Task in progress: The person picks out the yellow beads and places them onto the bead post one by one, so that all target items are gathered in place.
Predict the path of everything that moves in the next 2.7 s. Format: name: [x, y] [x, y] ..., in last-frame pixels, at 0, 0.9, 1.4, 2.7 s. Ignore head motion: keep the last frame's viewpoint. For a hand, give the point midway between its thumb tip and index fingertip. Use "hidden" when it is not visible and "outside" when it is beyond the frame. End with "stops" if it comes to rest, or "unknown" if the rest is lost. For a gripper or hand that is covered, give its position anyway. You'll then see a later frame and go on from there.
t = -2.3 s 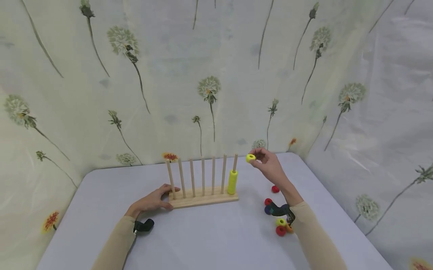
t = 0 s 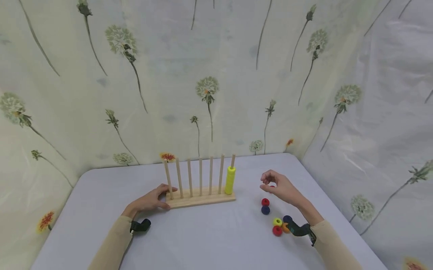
yellow bead: [277, 222] [277, 222] [275, 219] [249, 160]
right hand: [267, 182] [283, 215] [280, 216] [255, 159]

